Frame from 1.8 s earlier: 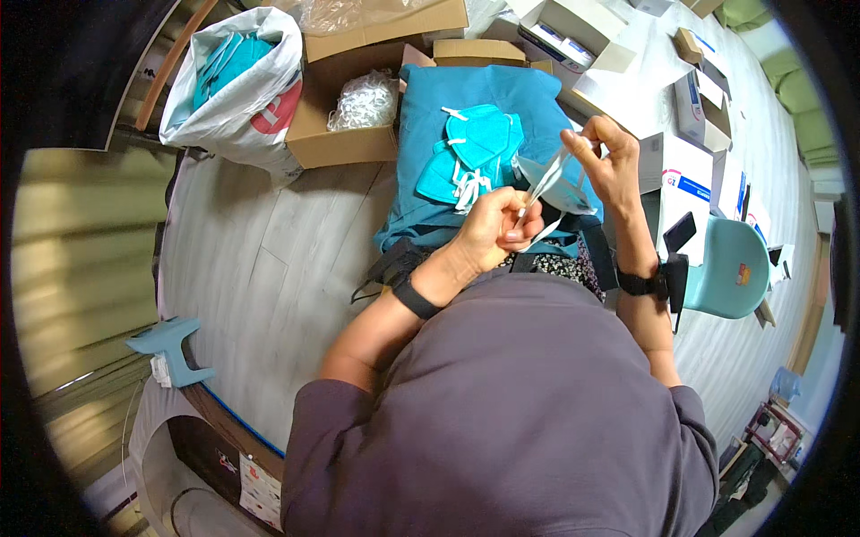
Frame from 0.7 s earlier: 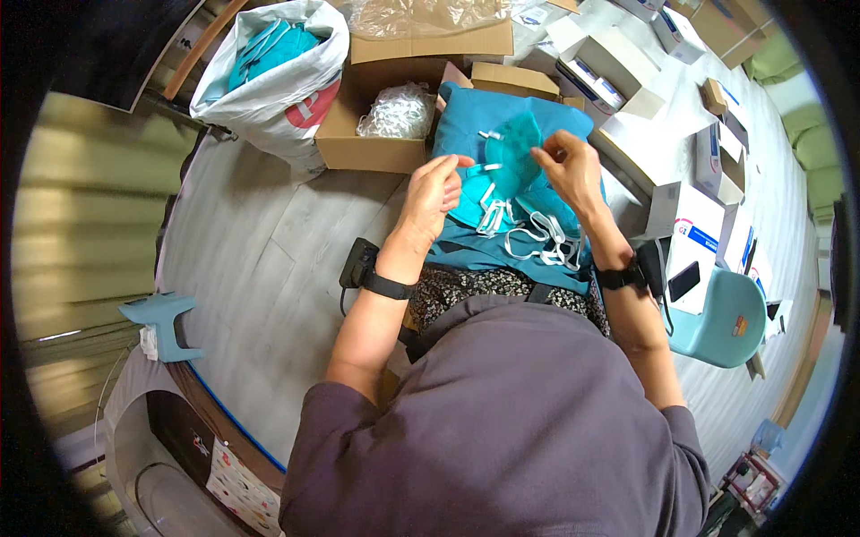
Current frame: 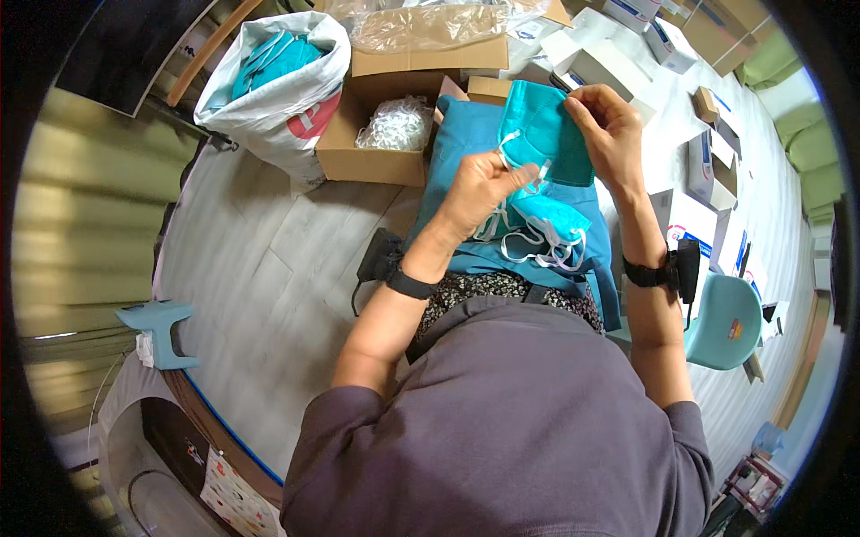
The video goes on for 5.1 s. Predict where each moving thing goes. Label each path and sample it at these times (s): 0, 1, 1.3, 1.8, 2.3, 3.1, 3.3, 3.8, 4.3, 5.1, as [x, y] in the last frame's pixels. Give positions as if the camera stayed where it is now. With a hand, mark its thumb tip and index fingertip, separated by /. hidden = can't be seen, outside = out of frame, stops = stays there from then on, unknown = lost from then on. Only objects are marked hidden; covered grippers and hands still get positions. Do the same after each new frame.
teal face mask with white straps: [547, 134] [550, 194] [569, 210] [565, 212] [564, 215] [559, 216] [564, 216] [568, 212] [562, 208] [557, 218]
left hand: [532, 171]/[533, 177] [534, 162]/[552, 187] [562, 195]/[562, 207] [549, 188]/[556, 208] [555, 199]/[560, 219] [545, 186]/[556, 205] [551, 189]/[562, 216] [555, 175]/[552, 202] [536, 213]/[529, 234] [519, 221]/[540, 237]
right hand: [570, 100]/[570, 101] [562, 167]/[542, 165] [559, 170]/[568, 182] [557, 173]/[558, 184] [556, 179]/[567, 201] [553, 192]/[569, 212] [559, 186]/[571, 210] [558, 160]/[580, 182] [572, 139]/[586, 159] [567, 163]/[590, 189]

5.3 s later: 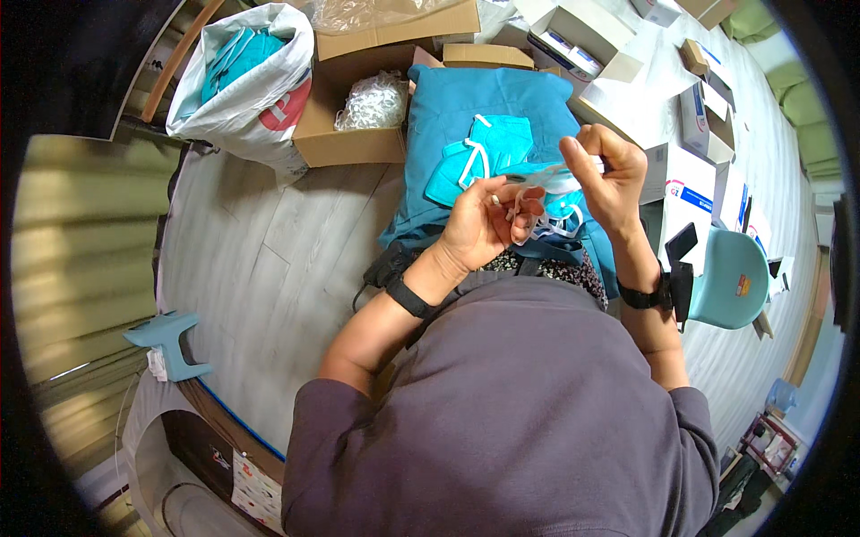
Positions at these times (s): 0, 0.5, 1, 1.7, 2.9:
teal face mask with white straps: [540, 175] [568, 218] [573, 205] stops
teal face mask with white straps: [500, 140] [500, 140] [452, 143] [469, 59] [521, 167]
left hand: [501, 177]/[539, 191] [451, 153]/[468, 165] [414, 142]/[428, 147] [468, 102]/[466, 119] [487, 131]/[503, 147]
right hand: [562, 141]/[593, 169] [555, 185]/[559, 184] [501, 136]/[502, 125] [538, 67]/[534, 61] [510, 121]/[495, 125]

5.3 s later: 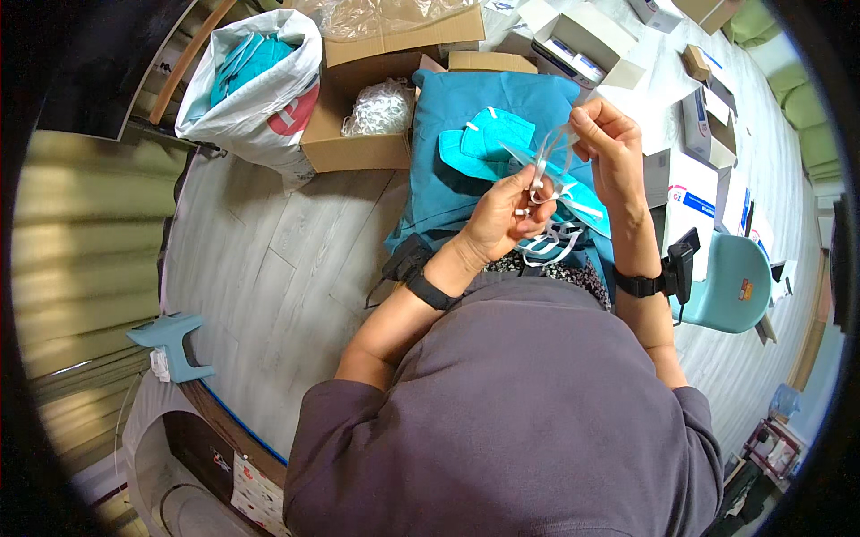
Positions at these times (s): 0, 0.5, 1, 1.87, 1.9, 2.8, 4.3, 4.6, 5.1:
teal face mask with white straps: [540, 164] [545, 181] [543, 187] [578, 183] [571, 184] [551, 198] stops
teal face mask with white straps: [500, 134] [500, 134] [500, 134] [500, 134] [500, 134] [503, 79] [561, 96] [562, 138] [545, 140]
left hand: [520, 161]/[548, 193] [528, 160]/[559, 185] [529, 171]/[545, 202] [468, 151]/[476, 177] [459, 147]/[469, 170] [472, 100]/[464, 89] [457, 123]/[503, 142] [519, 127]/[542, 148] [531, 152]/[537, 172]
right hand: [574, 113]/[575, 125] [559, 148]/[563, 157] [557, 153]/[559, 163] [579, 288]/[567, 269] [578, 292]/[564, 272] [547, 75]/[546, 63] [588, 100]/[585, 104] [585, 113]/[589, 94] [531, 140]/[547, 149]

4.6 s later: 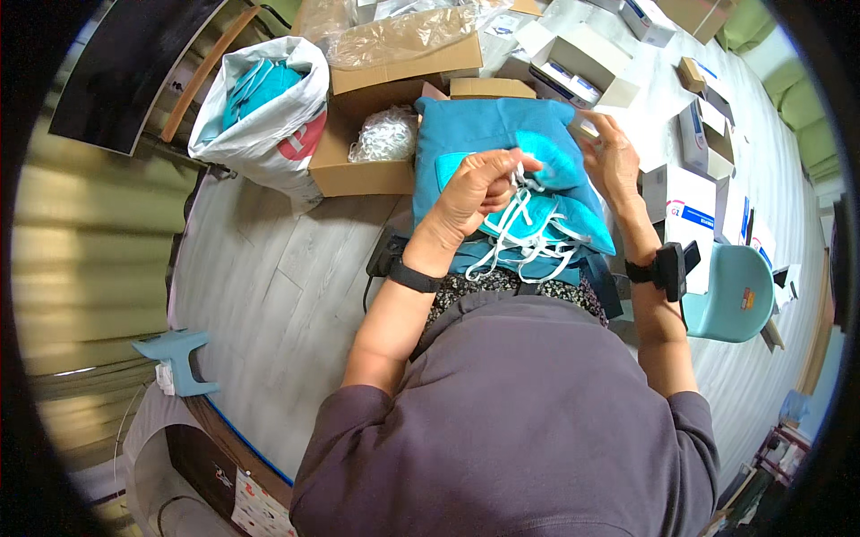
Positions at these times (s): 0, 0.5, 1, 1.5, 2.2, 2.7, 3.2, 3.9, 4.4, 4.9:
teal face mask with white straps: [551, 161] [536, 164] [545, 168] [551, 175] [497, 145] [521, 158] [515, 186] stops
teal face mask with white straps: [453, 169] [453, 169] [453, 169] [453, 169] [453, 169] [463, 176] [436, 102] [494, 95] [500, 101] [550, 97]
left hand: [512, 152]/[535, 171] [525, 176]/[530, 194] [510, 204]/[503, 224] [492, 235]/[484, 259] [481, 171]/[505, 179] [453, 185]/[450, 200] [433, 107]/[451, 119] [472, 117]/[473, 110] [495, 148]/[503, 151] [435, 185]/[461, 203]
right hand: [578, 135]/[581, 117] [524, 164]/[540, 172] [540, 125]/[560, 130] [554, 109]/[567, 116] [522, 117]/[532, 123] [492, 187]/[492, 173] [505, 115]/[507, 110] [562, 79]/[547, 94] [560, 76]/[549, 95] [586, 87]/[574, 102]

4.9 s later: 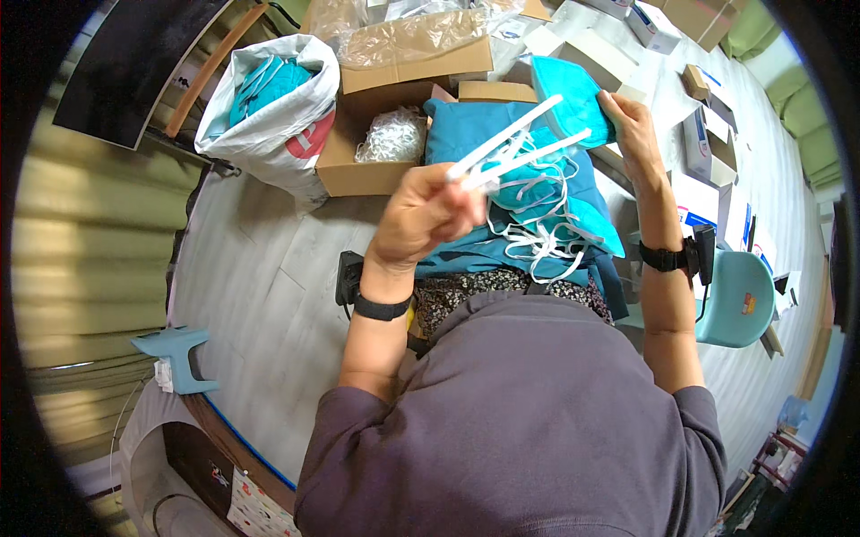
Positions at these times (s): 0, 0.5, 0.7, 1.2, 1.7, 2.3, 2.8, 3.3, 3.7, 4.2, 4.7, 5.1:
teal face mask with white straps: [571, 102] [565, 144] [551, 162] [546, 178] [554, 163] [544, 177] [519, 194] [505, 216] [506, 215] [530, 210] [545, 197] [534, 172]
left hand: [453, 185]/[478, 205] [498, 148]/[524, 170] [511, 162]/[523, 187] [523, 168]/[529, 187] [522, 175]/[521, 193] [478, 213]/[480, 231] [437, 170]/[448, 172] [469, 105]/[484, 111] [476, 91]/[486, 101] [504, 167]/[499, 180] [544, 212]/[516, 196] [513, 178]/[506, 177]
right hand: [596, 93]/[584, 107] [591, 137]/[591, 144] [561, 142]/[554, 126] [525, 151]/[538, 157] [545, 106]/[561, 113] [527, 126]/[537, 130] [527, 165]/[526, 168] [514, 207]/[509, 207] [521, 196]/[513, 192] [532, 175]/[525, 178] [582, 140]/[558, 146] [577, 150]/[563, 170]

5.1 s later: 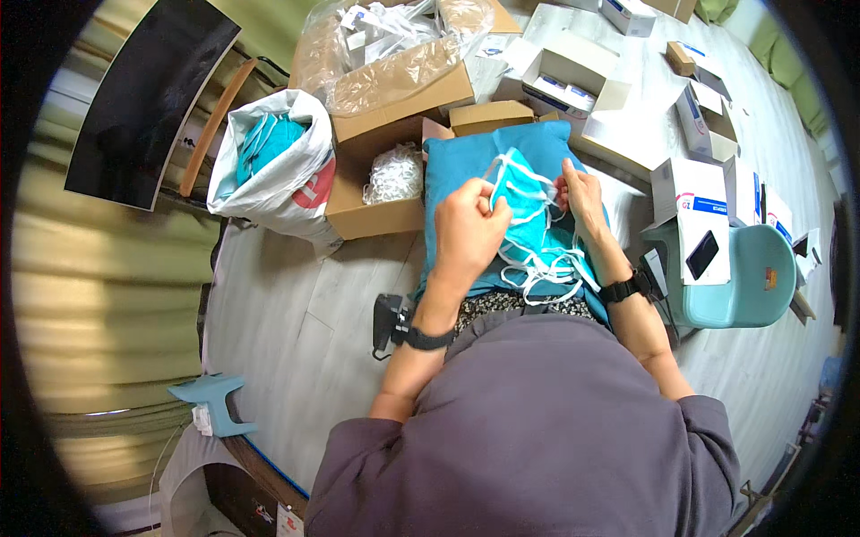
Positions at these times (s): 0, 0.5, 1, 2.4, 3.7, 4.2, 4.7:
teal face mask with white straps: [521, 192] [504, 209] [499, 170] [458, 174] [486, 196] [458, 168] [423, 236]
left hand: [498, 203]/[492, 203] [497, 213]/[490, 209] [486, 192]/[483, 186] [463, 198]/[451, 187] [476, 211]/[468, 222] [466, 195]/[460, 200] [392, 208]/[404, 206]
right hand: [563, 160]/[554, 183] [515, 192]/[523, 199] [537, 171]/[543, 167] [533, 166]/[533, 142] [544, 151]/[543, 145] [492, 193]/[497, 192] [509, 208]/[499, 195]

